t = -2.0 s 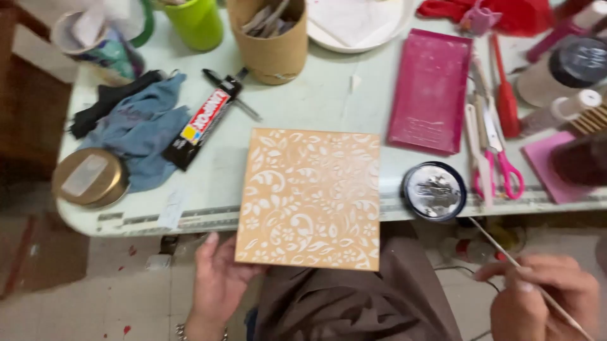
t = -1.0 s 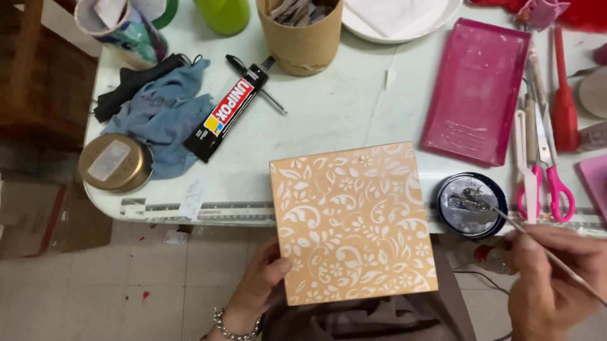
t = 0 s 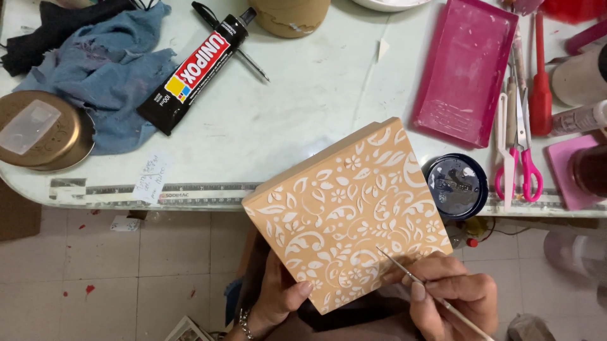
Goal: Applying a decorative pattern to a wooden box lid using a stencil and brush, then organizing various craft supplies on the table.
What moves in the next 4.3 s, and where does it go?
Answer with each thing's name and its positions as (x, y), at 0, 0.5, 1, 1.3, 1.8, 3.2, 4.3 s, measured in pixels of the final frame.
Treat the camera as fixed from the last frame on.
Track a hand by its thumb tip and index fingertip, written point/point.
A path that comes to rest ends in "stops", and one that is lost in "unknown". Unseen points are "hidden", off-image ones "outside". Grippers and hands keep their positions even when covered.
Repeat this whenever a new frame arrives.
thin paintbrush with pink end: (446, 304) (438, 298) (438, 298) (439, 297) (438, 297) (455, 332) (445, 307)
right hand: (415, 288)/(438, 296) (406, 282)/(432, 290) (406, 281)/(433, 293) (409, 281)/(431, 293) (406, 281)/(430, 294) (424, 311)/(444, 328) (418, 289)/(437, 300)

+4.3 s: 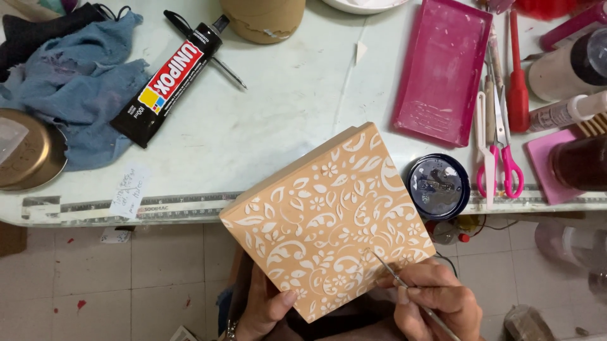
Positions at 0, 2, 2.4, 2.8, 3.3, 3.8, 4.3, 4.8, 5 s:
thin paintbrush with pink end: (427, 310) (496, 244) (527, 267) (451, 320) (440, 309) (432, 308) stops
right hand: (400, 292)/(419, 303) (443, 198)/(446, 194) (480, 220)/(488, 220) (416, 299)/(433, 315) (408, 290)/(425, 301) (400, 294)/(416, 297) (397, 286)/(416, 297) stops

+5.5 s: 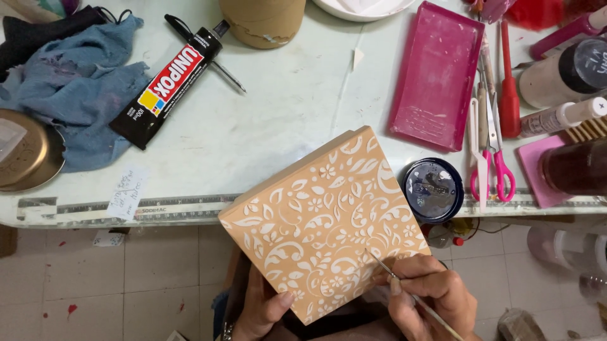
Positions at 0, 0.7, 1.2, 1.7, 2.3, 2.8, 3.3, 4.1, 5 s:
thin paintbrush with pink end: (426, 307) (420, 310) (420, 308) (419, 308) (418, 307) (417, 308) (420, 309) (421, 310) (448, 316)
right hand: (390, 284)/(413, 298) (386, 293)/(403, 297) (386, 291)/(405, 297) (387, 289)/(404, 295) (385, 289)/(404, 297) (385, 290)/(404, 298) (390, 287)/(408, 300) (387, 291)/(407, 300) (416, 294)/(433, 308)

